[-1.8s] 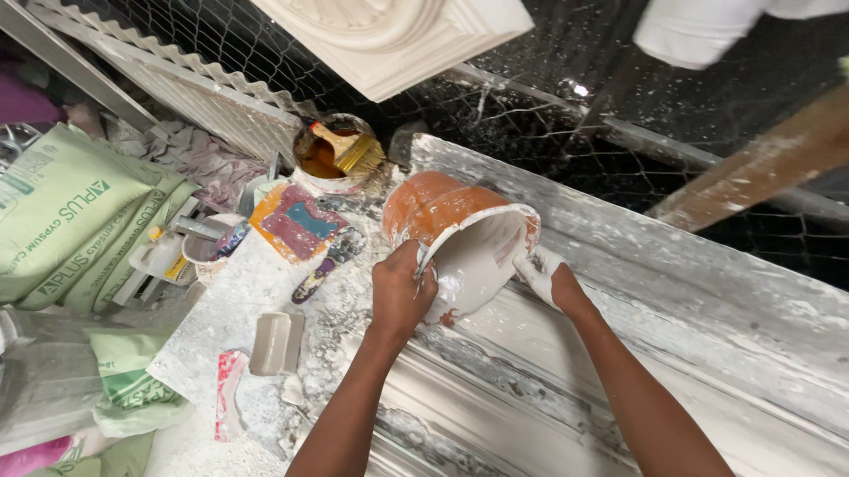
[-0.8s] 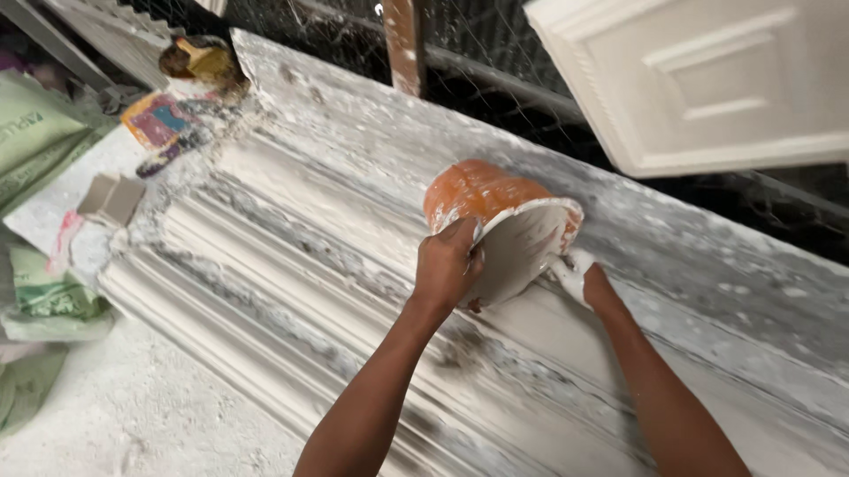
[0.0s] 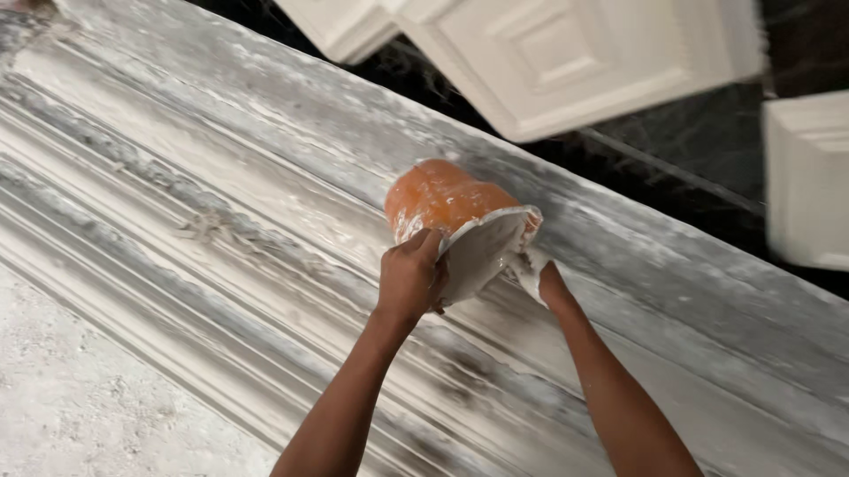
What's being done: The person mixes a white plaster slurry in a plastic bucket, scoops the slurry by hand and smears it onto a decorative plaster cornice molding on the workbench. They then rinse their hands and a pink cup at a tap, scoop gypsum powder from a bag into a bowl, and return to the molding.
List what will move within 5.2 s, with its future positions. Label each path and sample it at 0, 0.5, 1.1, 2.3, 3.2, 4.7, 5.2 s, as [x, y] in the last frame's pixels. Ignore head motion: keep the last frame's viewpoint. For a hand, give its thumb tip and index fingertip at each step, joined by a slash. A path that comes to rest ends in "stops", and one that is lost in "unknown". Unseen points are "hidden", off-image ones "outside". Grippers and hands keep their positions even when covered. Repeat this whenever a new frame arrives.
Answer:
orange plastic bucket: [462, 231] [609, 299] [795, 379] outside outside [632, 395] [338, 224]
left hand: [440, 263]/[440, 251] [616, 352]/[622, 346] [840, 470]/outside outside outside [573, 426]/[578, 415] [295, 265]/[291, 267]
right hand: [505, 253]/[503, 255] [627, 322]/[624, 320] [783, 404]/[770, 403] outside outside [533, 344]/[518, 343] [459, 247]/[464, 237]

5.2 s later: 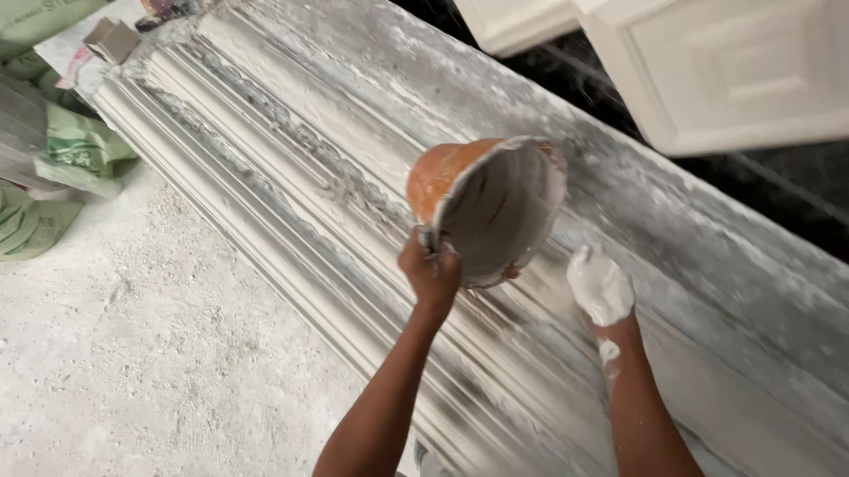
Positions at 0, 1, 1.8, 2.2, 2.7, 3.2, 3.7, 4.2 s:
orange plastic bucket: [488, 209] [210, 40] outside outside outside outside outside outside
left hand: [441, 240]/[438, 241] [176, 74]/[172, 79] outside outside outside outside outside outside
right hand: [582, 250]/[586, 241] [383, 125]/[382, 133] [241, 25]/[240, 34] [238, 11]/[244, 18] outside outside [218, 8]/[214, 6] [297, 40]/[284, 44]

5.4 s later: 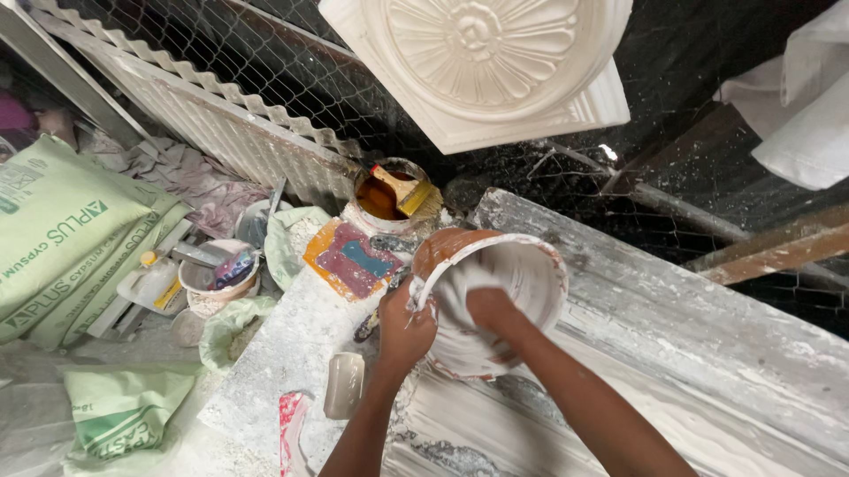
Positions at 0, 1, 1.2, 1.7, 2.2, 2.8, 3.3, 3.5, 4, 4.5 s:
orange plastic bucket: [488, 299] [532, 314] [516, 310] [530, 283] [398, 261] [398, 257] [470, 271] [467, 280] [488, 260] [470, 259]
left hand: [427, 303]/[432, 286] [473, 314]/[478, 299] [471, 318]/[476, 302] [515, 361]/[516, 346] [363, 303]/[365, 305] [362, 292]/[361, 296] [421, 299]/[424, 282] [433, 290]/[432, 281] [455, 270]/[451, 270] [432, 277]/[430, 274]
right hand: [449, 309]/[453, 296] [457, 320]/[453, 304] [502, 307]/[498, 290] [482, 314]/[474, 314] [544, 305]/[538, 306] [506, 247]/[508, 266] [439, 299]/[422, 282] [472, 324]/[488, 279] [473, 323]/[463, 327] [539, 282]/[546, 299]

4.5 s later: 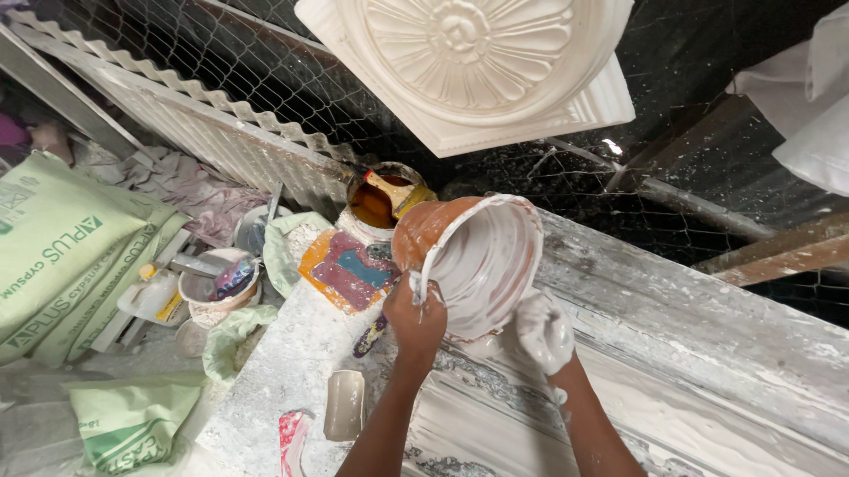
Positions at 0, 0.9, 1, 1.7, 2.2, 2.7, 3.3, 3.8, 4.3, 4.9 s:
orange plastic bucket: [468, 268] [498, 320] [499, 320] [435, 271] [383, 267] [480, 317] [499, 319] [445, 304] [500, 322] [653, 440]
left hand: [429, 288]/[426, 285] [449, 323]/[451, 310] [454, 333]/[455, 308] [388, 313]/[387, 315] [339, 313]/[338, 326] [424, 329]/[426, 313] [459, 335]/[456, 331] [409, 326]/[406, 321] [428, 328]/[424, 319] [569, 413]/[565, 405]
right hand: [542, 287]/[550, 304] [468, 322]/[467, 319] [502, 302]/[503, 300] [548, 278]/[544, 304] [505, 251]/[501, 268] [451, 278]/[452, 280] [439, 352]/[435, 360] [590, 303]/[575, 298] [634, 328]/[616, 324] outside

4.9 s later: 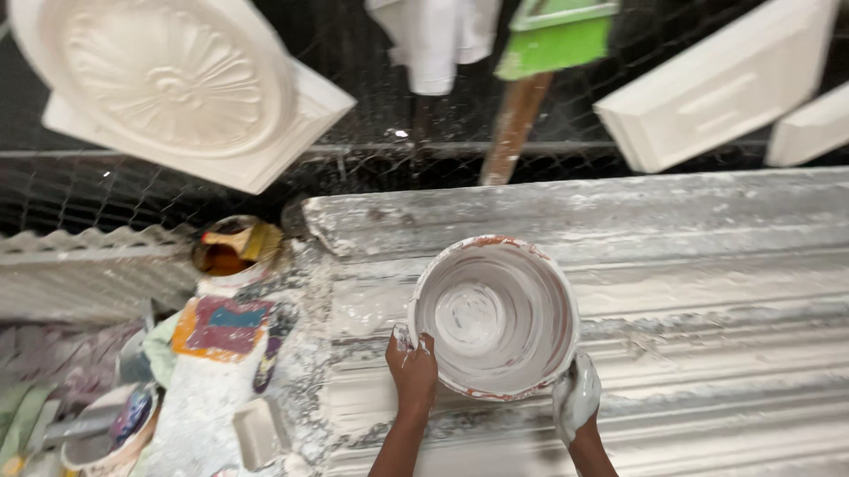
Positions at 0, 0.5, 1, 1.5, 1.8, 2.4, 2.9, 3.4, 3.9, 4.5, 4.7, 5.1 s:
orange plastic bucket: [494, 318] [726, 441] outside outside outside outside outside outside outside outside outside outside
left hand: [427, 332]/[425, 329] [656, 423]/[650, 420] outside outside outside outside outside outside outside outside outside outside
right hand: [585, 357]/[566, 355] outside outside outside outside outside outside outside outside outside outside outside

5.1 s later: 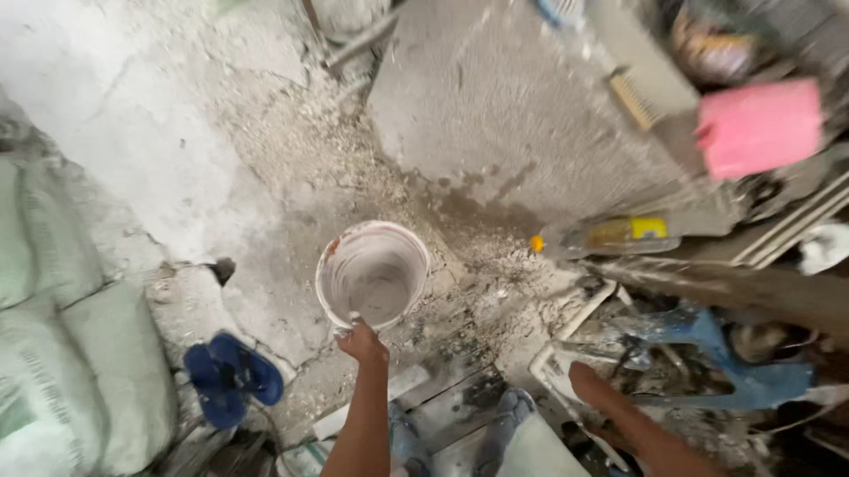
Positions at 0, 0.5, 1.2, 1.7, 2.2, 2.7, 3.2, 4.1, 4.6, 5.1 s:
orange plastic bucket: [373, 276] [380, 276] [393, 284] stops
pink plastic cup with handle: [760, 127] [760, 127] [760, 127] [760, 127] [760, 127] [760, 127] [760, 127] [760, 127] [767, 107] [457, 262]
left hand: [345, 303]/[333, 304] [355, 300]/[353, 308] [568, 272]/[568, 270] [564, 289]/[562, 280] [572, 272]/[567, 266] [573, 272]/[584, 261] [592, 316]/[547, 284] [567, 273]/[554, 271] [684, 92]/[741, 51] [456, 298]/[456, 285]
right hand: [546, 367]/[551, 367] [485, 285]/[493, 274] [554, 280]/[549, 268] [550, 262]/[533, 268] [541, 265]/[530, 264] [545, 278]/[545, 279] [529, 237]/[525, 246] [529, 245]/[526, 263] [533, 275]/[530, 279] [550, 306]/[549, 292]

